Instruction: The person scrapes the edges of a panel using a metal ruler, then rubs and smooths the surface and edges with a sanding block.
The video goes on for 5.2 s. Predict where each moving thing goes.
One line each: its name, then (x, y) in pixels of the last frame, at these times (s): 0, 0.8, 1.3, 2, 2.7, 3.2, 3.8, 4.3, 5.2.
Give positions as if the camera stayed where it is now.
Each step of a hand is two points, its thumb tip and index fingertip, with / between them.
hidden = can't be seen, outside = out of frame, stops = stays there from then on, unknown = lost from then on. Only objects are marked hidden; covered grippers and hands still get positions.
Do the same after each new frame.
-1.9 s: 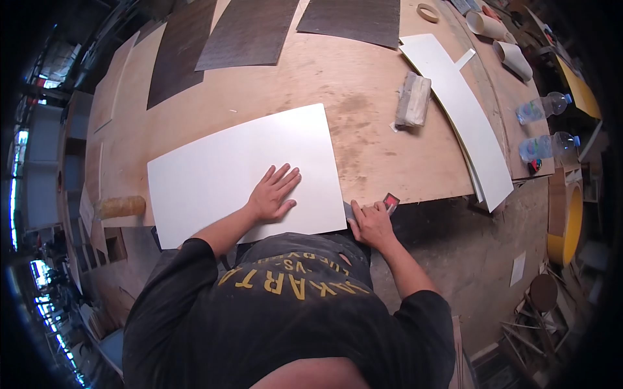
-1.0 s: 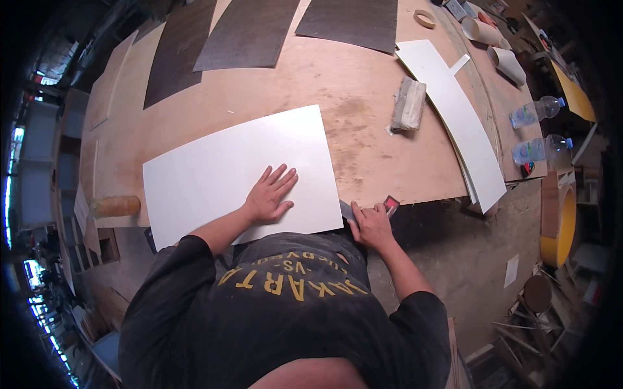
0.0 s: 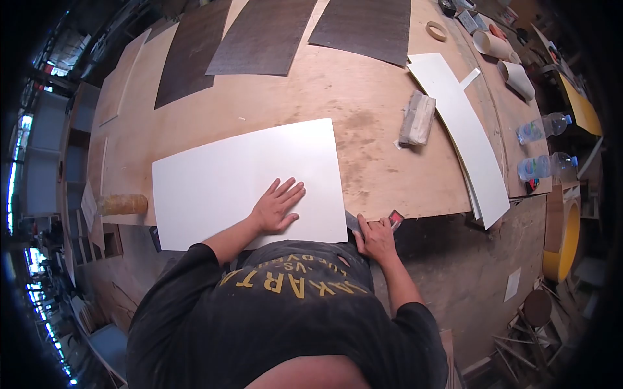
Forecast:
metal try square ruler with red label: (354, 224) (353, 225) (385, 199) (350, 189) (352, 189) (355, 190) (356, 191) (361, 198) (361, 207)
wide white rectangular panel: (251, 185) (253, 186) (253, 183) (253, 187) (251, 185) (255, 185) (259, 185) (262, 183) (271, 186)
left hand: (295, 216)/(302, 190) (295, 218)/(301, 191) (299, 216)/(300, 183) (312, 221)/(297, 184) (303, 235)/(301, 198) (303, 222)/(296, 187) (298, 225)/(293, 189) (302, 220)/(299, 184) (305, 221)/(302, 184)
right hand: (355, 233)/(359, 215) (353, 235)/(358, 218) (387, 231)/(398, 216) (345, 226)/(361, 210) (331, 224)/(356, 217) (331, 224)/(356, 218) (331, 224)/(356, 219) (338, 230)/(354, 225) (340, 239)/(343, 239)

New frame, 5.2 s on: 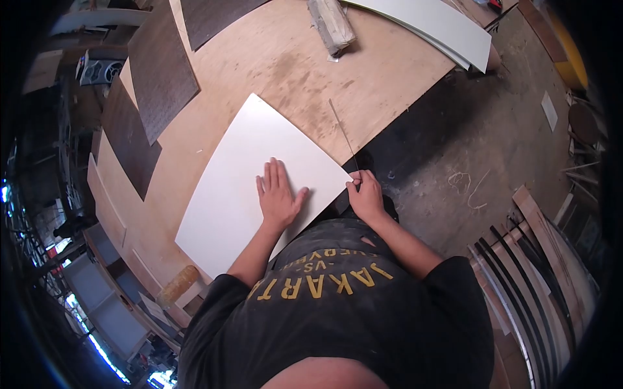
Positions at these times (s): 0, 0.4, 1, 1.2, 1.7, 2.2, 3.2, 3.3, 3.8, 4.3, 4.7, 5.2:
metal try square ruler with red label: (346, 139) (353, 141) (356, 142) (360, 139) (361, 141) (355, 139) (340, 145) stops
wide white rectangular panel: (255, 185) (255, 185) (256, 189) (257, 192) (256, 195) (254, 196) (250, 192) (250, 191) (250, 194) (243, 199) (249, 202) (249, 197)
left hand: (307, 189)/(279, 162) (326, 203)/(300, 171) (310, 204)/(294, 177) (308, 201)/(289, 172) (302, 195)/(277, 172) (304, 199)/(280, 174) (283, 169)/(238, 142) (286, 166)/(243, 140) unknown

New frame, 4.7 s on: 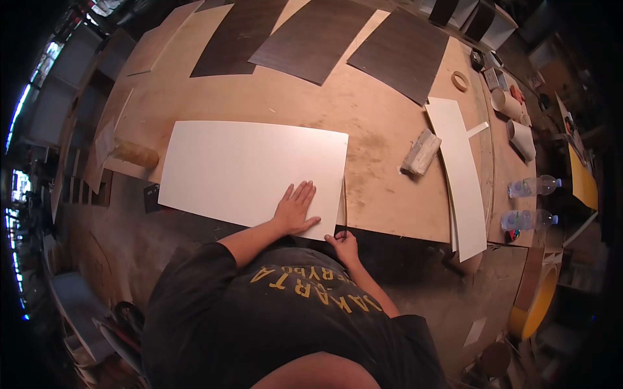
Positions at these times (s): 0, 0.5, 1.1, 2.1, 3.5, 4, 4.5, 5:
metal try square ruler with red label: (345, 209) (345, 210) (349, 203) (377, 175) stops
wrapped wooden sanding block: (421, 153) (421, 153) (421, 153) (421, 152) (421, 153) (403, 170) (307, 225) (327, 155)
left hand: (318, 217)/(312, 186) (316, 215)/(308, 185) (316, 211)/(310, 184) (303, 183)/(299, 183) (308, 186)/(301, 188) (317, 211)/(318, 183) (264, 180)/(260, 156) (264, 180)/(260, 155)
right hand: (326, 236)/(337, 238) (325, 236)/(336, 238) (347, 226)/(354, 233) (413, 145)/(441, 154) (411, 150)/(424, 153) (390, 181)/(406, 170) (306, 228)/(305, 215) (328, 161)/(327, 149)

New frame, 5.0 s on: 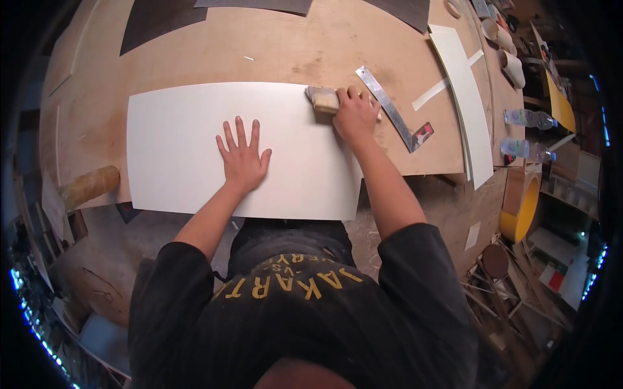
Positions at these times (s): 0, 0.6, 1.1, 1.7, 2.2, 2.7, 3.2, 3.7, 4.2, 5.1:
wrapped wooden sanding block: (341, 102) (322, 227) (311, 215) (316, 193) (327, 224) (380, 212) (400, 182) (399, 163) (407, 160) (351, 142)
wide white rectangular panel: (243, 149) (246, 147) (248, 144) (248, 139) (258, 140) (261, 140) (259, 137) (256, 139) (256, 139) (251, 150)
right hand: (345, 110)/(340, 96) (328, 241)/(327, 227) (314, 225)/(320, 207) (312, 202)/(321, 177) (328, 230)/(331, 213) (369, 225)/(372, 206) (396, 178)/(402, 167) (398, 157)/(413, 154) (394, 154)/(423, 149) (335, 146)/(348, 130)

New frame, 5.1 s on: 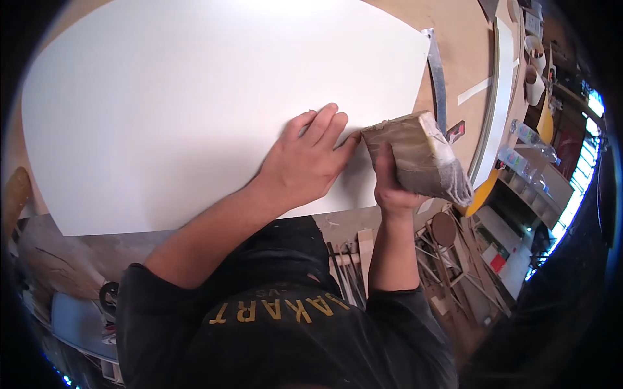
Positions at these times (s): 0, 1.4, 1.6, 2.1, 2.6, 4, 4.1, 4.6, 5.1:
wrapped wooden sanding block: (419, 158) (411, 158) (438, 157) (431, 228) (420, 239) (363, 157) (375, 117) (370, 107) (332, 150)
wide white rectangular panel: (214, 109) (208, 103) (217, 103) (247, 110) (274, 120) (200, 110) (197, 111) (183, 118) (172, 116)
left hand: (338, 161)/(355, 136) (333, 162)/(343, 152) (340, 164)/(356, 130) (362, 177)/(371, 122) (368, 170)/(371, 115) (218, 99)/(197, 34) (217, 101)/(197, 35) (215, 90)/(193, 28) unknown
right hand: (378, 144)/(417, 132) (373, 144)/(406, 130) (411, 149)/(441, 141) (439, 236)/(426, 202) (447, 226)/(419, 219) (351, 168)/(353, 135) (362, 127)/(365, 89) (363, 124)/(359, 87) (324, 166)/(312, 122)

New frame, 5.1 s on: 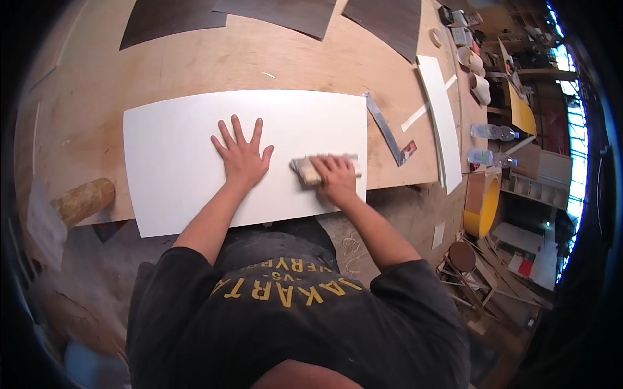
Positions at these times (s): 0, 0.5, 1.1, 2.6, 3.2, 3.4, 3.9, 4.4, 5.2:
wrapped wooden sanding block: (325, 169) (320, 114) (294, 202) (221, 167) (185, 94) (184, 107) (204, 199) (185, 93) (265, 157)
wide white rectangular panel: (248, 156) (243, 156) (241, 156) (217, 143) (204, 145) (198, 152) (208, 146) (211, 138) (226, 138)
right hand: (323, 179)/(313, 157) (317, 125)/(310, 103) (294, 211)/(280, 191) (220, 179)/(208, 161) (182, 101)/(174, 85) (180, 115)/(168, 100) (207, 206)/(187, 192) (179, 99)/(175, 87) (257, 176)/(252, 144)

